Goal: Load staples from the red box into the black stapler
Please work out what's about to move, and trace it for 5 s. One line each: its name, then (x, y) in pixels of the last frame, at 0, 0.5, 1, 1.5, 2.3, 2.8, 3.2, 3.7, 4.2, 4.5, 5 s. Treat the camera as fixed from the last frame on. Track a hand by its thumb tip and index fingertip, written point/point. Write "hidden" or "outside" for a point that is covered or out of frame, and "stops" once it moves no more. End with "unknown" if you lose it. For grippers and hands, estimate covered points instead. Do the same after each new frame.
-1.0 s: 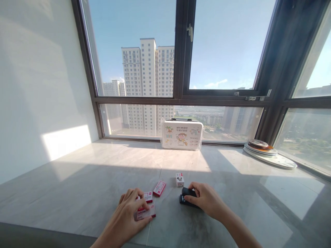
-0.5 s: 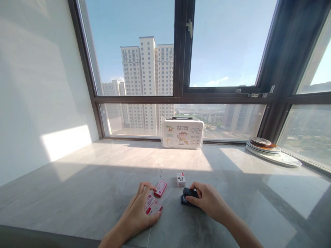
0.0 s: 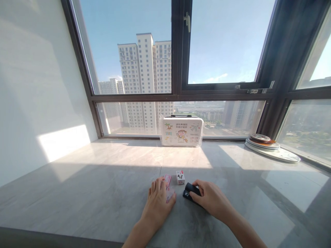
black stapler: (192, 193) (200, 202) (149, 189) (149, 190) (148, 194) (151, 193) stops
red staple box: (170, 195) hidden hidden hidden hidden (141, 201) stops
red staple box: (166, 181) (173, 180) (139, 181) stops
small white box: (180, 177) (181, 179) (145, 181) stops
left hand: (174, 194)/(170, 185) (184, 190)/(183, 178) (144, 193)/(148, 184) (142, 192)/(146, 184) (142, 193)/(147, 184) (166, 203)/(172, 192) (185, 205)/(182, 189) unknown
right hand: (192, 192)/(194, 192) (195, 192)/(199, 205) (147, 199)/(148, 192) (145, 208)/(147, 199) (149, 214)/(147, 203) (191, 198)/(190, 186) (195, 205)/(194, 189) (195, 205)/(194, 189) unknown

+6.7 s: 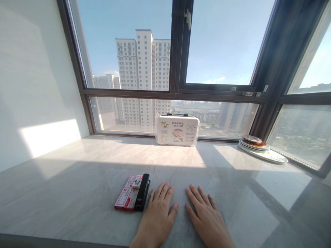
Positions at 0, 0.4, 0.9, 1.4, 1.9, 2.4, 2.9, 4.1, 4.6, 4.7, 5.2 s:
black stapler: (143, 192) (143, 192) (143, 192) (163, 187) (179, 189) (189, 191) stops
red staple box: (132, 200) (132, 200) (132, 200) (132, 200) (132, 200) (132, 200) (178, 212) (187, 213) (187, 215) (189, 216) (185, 213)
strip of staples: hidden hidden hidden hidden hidden hidden hidden (187, 207) (188, 212) (187, 211) (173, 192)
left hand: (177, 203)/(176, 188) (177, 204)/(175, 188) (174, 211)/(177, 192) (160, 216)/(166, 204) (174, 213)/(174, 193) (146, 211)/(141, 195) (174, 223)/(177, 208) (173, 222)/(176, 202) (179, 209)/(180, 209) (175, 202)/(174, 202) (171, 201)/(169, 196)
right hand: (188, 205)/(187, 189) (188, 205)/(186, 189) (173, 194)/(174, 182) (163, 191)/(155, 178) (186, 175)/(184, 170) (226, 204)/(220, 198) (185, 205)/(188, 212) (194, 205)/(193, 207) (196, 218)/(193, 210) (193, 217)/(191, 208) (174, 192)/(173, 193)

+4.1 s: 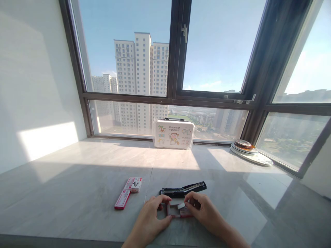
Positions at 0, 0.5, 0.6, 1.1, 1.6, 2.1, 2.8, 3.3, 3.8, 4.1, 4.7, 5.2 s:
black stapler: (183, 191) (183, 191) (183, 191) (181, 192) (180, 191) (177, 193) (189, 193) (186, 201) (179, 201) stops
red staple box: (181, 211) (181, 213) (183, 213) (179, 211) (179, 211) (179, 211) (177, 208) (167, 206) stops
red staple box: (122, 200) (122, 200) (122, 200) (122, 200) (122, 200) (122, 200) (122, 200) (122, 200) (122, 200) (123, 198) (157, 200) (170, 205)
strip of staples: (181, 205) (182, 209) (180, 208) (169, 192) (167, 192) hidden hidden hidden hidden hidden hidden hidden
left hand: (169, 219)/(171, 201) (174, 207)/(174, 207) (170, 201)/(170, 201) (167, 201)/(165, 196) (166, 200)/(164, 195) (166, 200)/(164, 195) (167, 210)/(183, 200) (170, 220)/(171, 194) (171, 218)/(172, 196) (124, 202)/(132, 190) (159, 211)/(159, 193) (176, 229)/(175, 195)
right hand: (187, 203)/(186, 205) (188, 214)/(186, 208) (186, 213)/(184, 206) (170, 192)/(168, 194) (172, 198)/(172, 195) (185, 183)/(184, 182) (186, 191)/(196, 197) (187, 200)/(183, 202) (180, 201)/(178, 195) (182, 199)/(183, 192) (178, 202)/(179, 195) (178, 203)/(176, 198)

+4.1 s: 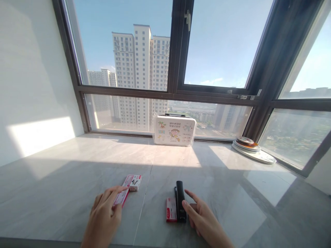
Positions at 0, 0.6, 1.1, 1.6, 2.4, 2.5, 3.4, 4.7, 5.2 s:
black stapler: (180, 201) (179, 201) (180, 202) (179, 201) (180, 202) (180, 201) (180, 200) (237, 189) (235, 189)
red staple box: (171, 210) (171, 210) (171, 210) (171, 210) hidden hidden (172, 220) (230, 200) (229, 200)
red staple box: (121, 198) (158, 202) (173, 208) (174, 215) (174, 215) (174, 215) (173, 216) (231, 197) (230, 197)
red staple box: (128, 181) (128, 181) (128, 181) (126, 185) (172, 205) (172, 205) (171, 205) (232, 191) (231, 192)
small white box: (135, 183) (135, 183) (135, 183) (135, 183) (135, 183) (135, 183) (169, 188) (222, 180) (219, 180)
left hand: (122, 202)/(130, 190) (159, 214)/(159, 193) (178, 233)/(177, 196) (123, 193)/(126, 181) (179, 228)/(175, 195) (180, 230)/(175, 194) (170, 185)/(164, 200) (217, 176)/(215, 189) (171, 205)/(172, 190)
right hand: (185, 200)/(185, 192) (181, 203)/(180, 195) (181, 205)/(177, 198) (181, 204)/(179, 196) (180, 206)/(176, 199) (182, 206)/(178, 198) (176, 224)/(176, 206) (247, 209)/(239, 196) (194, 218)/(196, 219)

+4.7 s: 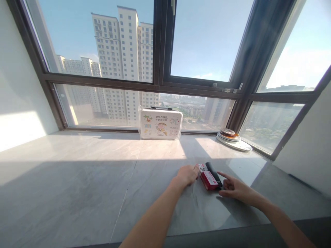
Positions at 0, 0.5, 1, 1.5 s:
left hand: (198, 166)/(196, 177) (150, 198)/(153, 183) (146, 199)/(149, 183) (146, 199)/(149, 182)
right hand: (221, 192)/(216, 182) (172, 207)/(174, 207) (158, 196)/(159, 180) unknown

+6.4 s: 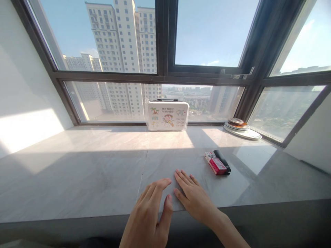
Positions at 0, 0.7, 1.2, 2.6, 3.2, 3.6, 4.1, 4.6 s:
black stapler: (222, 162) (215, 162) (177, 164) (193, 173) (166, 166) (178, 166) stops
red staple box: (217, 170) (217, 170) (159, 172) (160, 171) (177, 186) (177, 186) (177, 185) (168, 183)
red staple box: (217, 167) (217, 167) (160, 169) (141, 167) stops
red staple box: (218, 163) (218, 163) (161, 164) (123, 184) stops
small white box: (209, 156) (209, 156) (162, 156) (162, 150) stops
left hand: (169, 193)/(168, 178) (170, 178)/(167, 167) (164, 168)/(157, 159) (165, 174)/(161, 169) (166, 193)/(165, 173) (169, 195)/(167, 177) (164, 192)/(164, 182) (164, 192)/(166, 181)
right hand: (176, 190)/(173, 172) (214, 159)/(213, 168) (177, 160)/(176, 167) (191, 169)/(189, 165) (169, 156)/(168, 157) (196, 173)/(195, 181) (184, 174)/(186, 178) (164, 168)/(164, 170)

